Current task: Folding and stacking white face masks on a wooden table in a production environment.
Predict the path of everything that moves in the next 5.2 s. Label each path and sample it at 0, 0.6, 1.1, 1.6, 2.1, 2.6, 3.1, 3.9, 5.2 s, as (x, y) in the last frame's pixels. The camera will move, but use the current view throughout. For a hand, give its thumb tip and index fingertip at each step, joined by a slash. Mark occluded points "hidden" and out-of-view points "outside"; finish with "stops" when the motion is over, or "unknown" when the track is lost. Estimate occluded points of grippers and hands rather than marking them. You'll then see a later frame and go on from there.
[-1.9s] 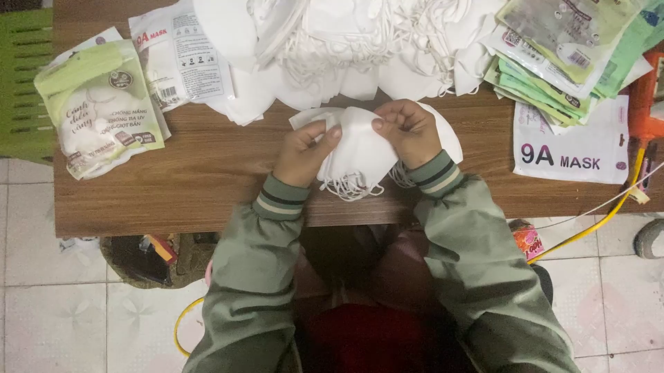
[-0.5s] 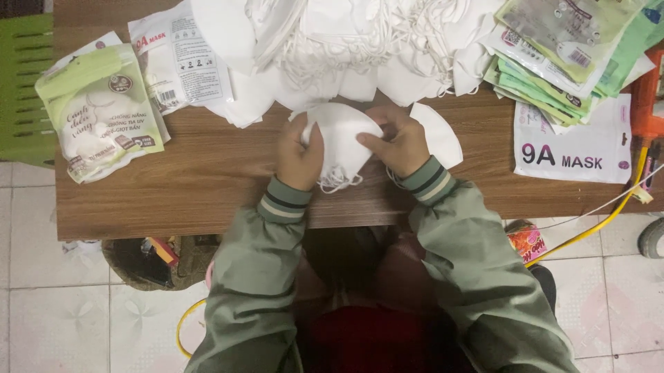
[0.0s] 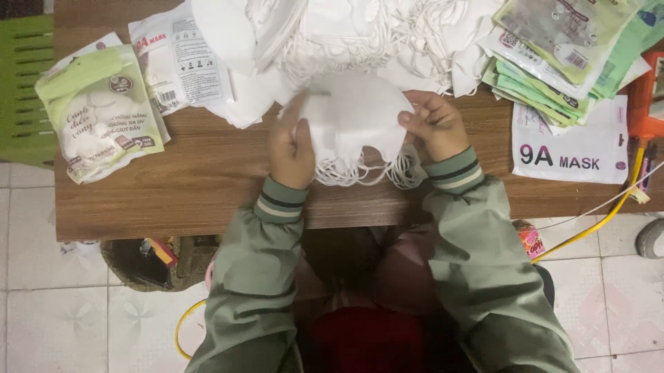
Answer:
stack of white face masks: (351, 122) (287, 109) (292, 115) (329, 137) (323, 132) (328, 136) (339, 143) (335, 143) (342, 161)
small stack of white face masks: hidden (333, 151) (336, 167) (412, 138) (402, 147) stops
white folded face mask: hidden hidden hidden hidden (420, 107) (352, 152) hidden hidden hidden
left hand: (301, 114)/(303, 87) (243, 109)/(204, 87) (253, 109)/(248, 91) (304, 122)/(300, 106) (306, 121)/(305, 109) (324, 129)/(324, 126) (317, 121)/(321, 121) (318, 120)/(321, 119) (318, 141)/(318, 137)
right hand: (403, 116)/(407, 100) (327, 124)/(347, 102) (330, 158)/(337, 137) (435, 130)/(448, 107) (450, 100)/(455, 98) (368, 136)/(372, 128) (411, 137)/(430, 109) (436, 114)/(441, 104) outside

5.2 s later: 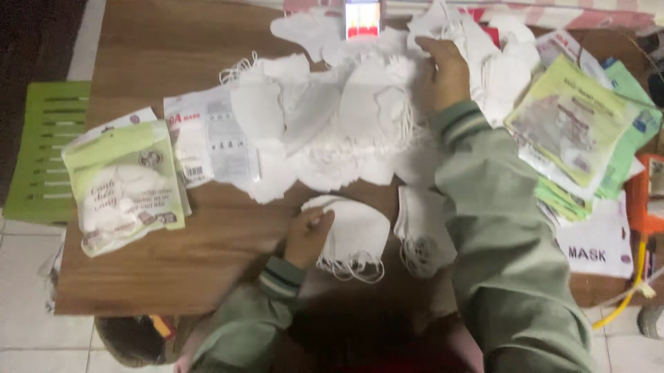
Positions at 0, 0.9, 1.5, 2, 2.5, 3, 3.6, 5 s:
stack of white face masks: (353, 234) (357, 233) (355, 225) (354, 225) (353, 223) (353, 222) (352, 223) (350, 207)
left hand: (331, 216)/(329, 208) (332, 225)/(336, 216) (329, 216)/(337, 210) (330, 218)/(336, 207) (328, 216)/(334, 207) (327, 217)/(334, 208) (328, 215)/(334, 204) (332, 194)/(333, 196)
right hand: (436, 63)/(417, 39) (394, 14)/outside (390, 16)/outside (374, 26)/outside (367, 15)/outside (364, 9)/outside (368, 45)/(367, 15) (443, 113)/(433, 93)

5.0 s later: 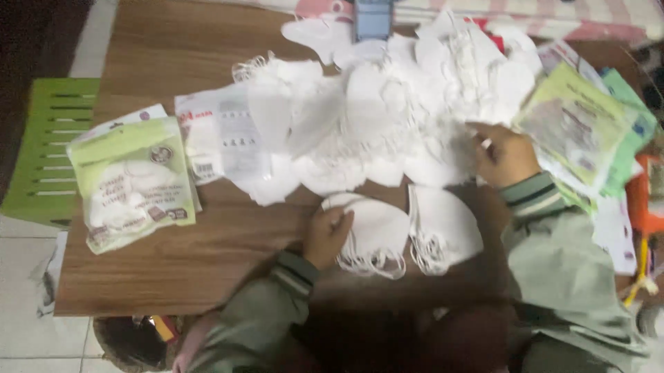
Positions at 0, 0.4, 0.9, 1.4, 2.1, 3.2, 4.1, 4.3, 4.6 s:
stack of white face masks: (371, 230) (366, 223) (362, 232) (363, 254) (377, 262) (388, 263) (384, 252) (383, 254) (376, 272)
white folded face mask: hidden hidden (439, 204) (394, 255) (395, 261) hidden hidden hidden hidden
white folded face mask: hidden hidden hidden hidden hidden hidden (451, 228) (447, 242) (407, 271)
left hand: (355, 214)/(355, 216) (344, 205)/(335, 201) (346, 211)/(338, 204) (377, 226)/(367, 218) (382, 233)/(376, 224) (373, 234)/(368, 225) (363, 230)/(374, 215) (374, 231)/(378, 217) (406, 251)/(398, 232)
right hand: (480, 146)/(471, 125) (435, 228)/(440, 194) (469, 196)/(472, 190) (413, 246)/(414, 242) (414, 247)/(411, 244) (431, 245)/(452, 212) (478, 212)/(477, 207) (477, 219)/(478, 213) (419, 243)/(417, 237)

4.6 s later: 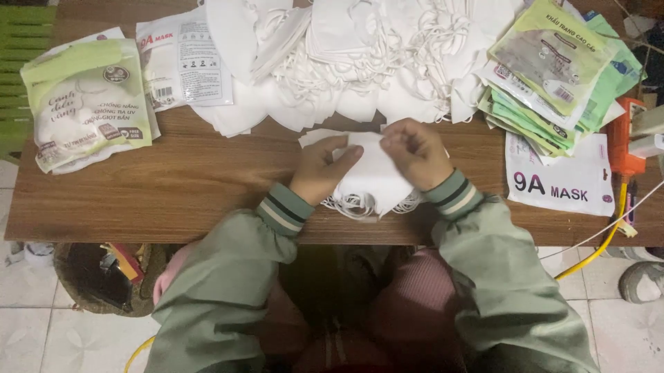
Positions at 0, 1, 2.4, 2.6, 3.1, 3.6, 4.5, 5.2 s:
stack of white face masks: (342, 176) (357, 170) (345, 176) (357, 170) (355, 170) (355, 171) (354, 171) (343, 173)
white folded face mask: hidden (408, 148) (365, 172) hidden hidden hidden hidden hidden
white folded face mask: hidden hidden hidden hidden (404, 155) (405, 158) (414, 120) (373, 165)
left hand: (367, 146)/(362, 139) (344, 141)/(341, 122) (360, 148)/(354, 147) (352, 146)/(345, 147) (351, 144)/(347, 147) (352, 146)/(350, 148) (345, 146)/(343, 149) (357, 143)/(349, 147)
right hand: (380, 141)/(378, 134) (404, 154)/(419, 121) (372, 150)/(372, 144) (398, 134)/(399, 124) (401, 154)/(415, 126) (404, 155)/(418, 135) (442, 105)/(443, 100) (383, 142)/(379, 144)

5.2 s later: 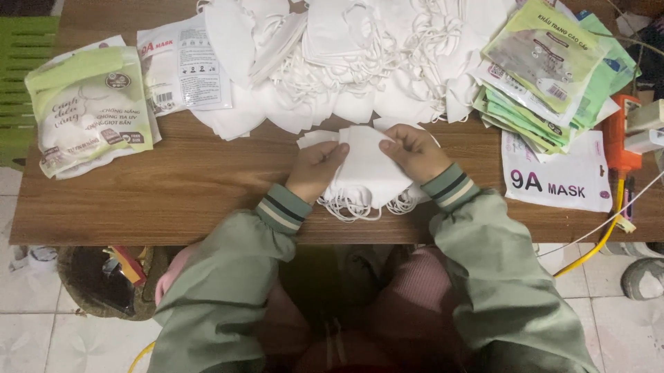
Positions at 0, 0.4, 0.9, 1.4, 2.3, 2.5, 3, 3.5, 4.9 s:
stack of white face masks: (340, 174) (345, 175) (348, 176) (355, 172) (350, 164) (350, 163) (343, 173) (347, 173) (351, 168)
white folded face mask: hidden hidden hidden (404, 149) (408, 116) (410, 116) (368, 150) (360, 155) hidden
left hand: (353, 144)/(346, 148) (348, 152)/(347, 155) (354, 150)/(351, 151) (341, 148)/(341, 150) (341, 129)/(334, 128) (324, 130)/(322, 130) (330, 128)/(320, 125) (336, 137)/(340, 135) (328, 135)/(333, 120)
right hand: (379, 142)/(375, 145) (368, 149)/(375, 121) (365, 150)/(369, 146) (402, 152)/(415, 125) (441, 98)/(442, 96) (448, 95)/(450, 94) (391, 121)/(392, 118) (376, 138)/(376, 134) (436, 122)/(439, 112)

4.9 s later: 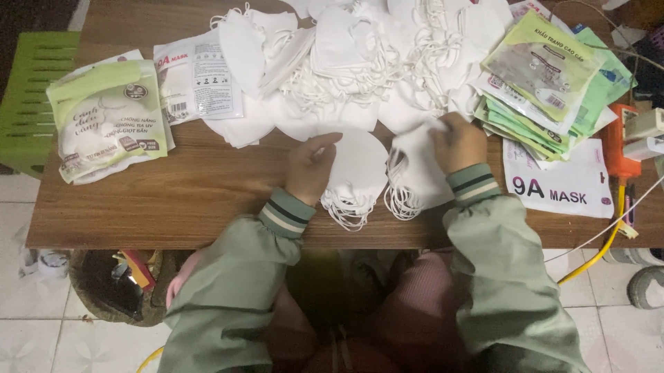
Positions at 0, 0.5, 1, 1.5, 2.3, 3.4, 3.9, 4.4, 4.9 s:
stack of white face masks: (355, 174) (345, 171) (341, 151) (299, 130) (348, 148) (344, 158) (344, 161) (338, 156) (339, 163)
white folded face mask: (420, 157) (382, 192) hidden hidden hidden hidden hidden hidden hidden
small stack of white face masks: hidden hidden (348, 203) (342, 193) (418, 157) (418, 163) (423, 179) stops
white folded face mask: hidden hidden hidden hidden hidden hidden (402, 144) (400, 134) (359, 159)
left hand: (333, 142)/(338, 128) (357, 147)/(352, 143) (315, 121)/(306, 119) (262, 106)/(269, 103) (333, 127)/(336, 104) (327, 133)/(324, 134) (326, 132)/(330, 135) (321, 130)/(322, 132) (329, 130)/(326, 132)
right hand: (436, 130)/(440, 121) (379, 168)/(369, 159) (375, 144)/(377, 128) (334, 185)/(341, 136) (411, 148)/(424, 126) (403, 139)/(413, 117) (414, 149)/(420, 127) (418, 111)/(423, 106) (378, 138)/(378, 133)

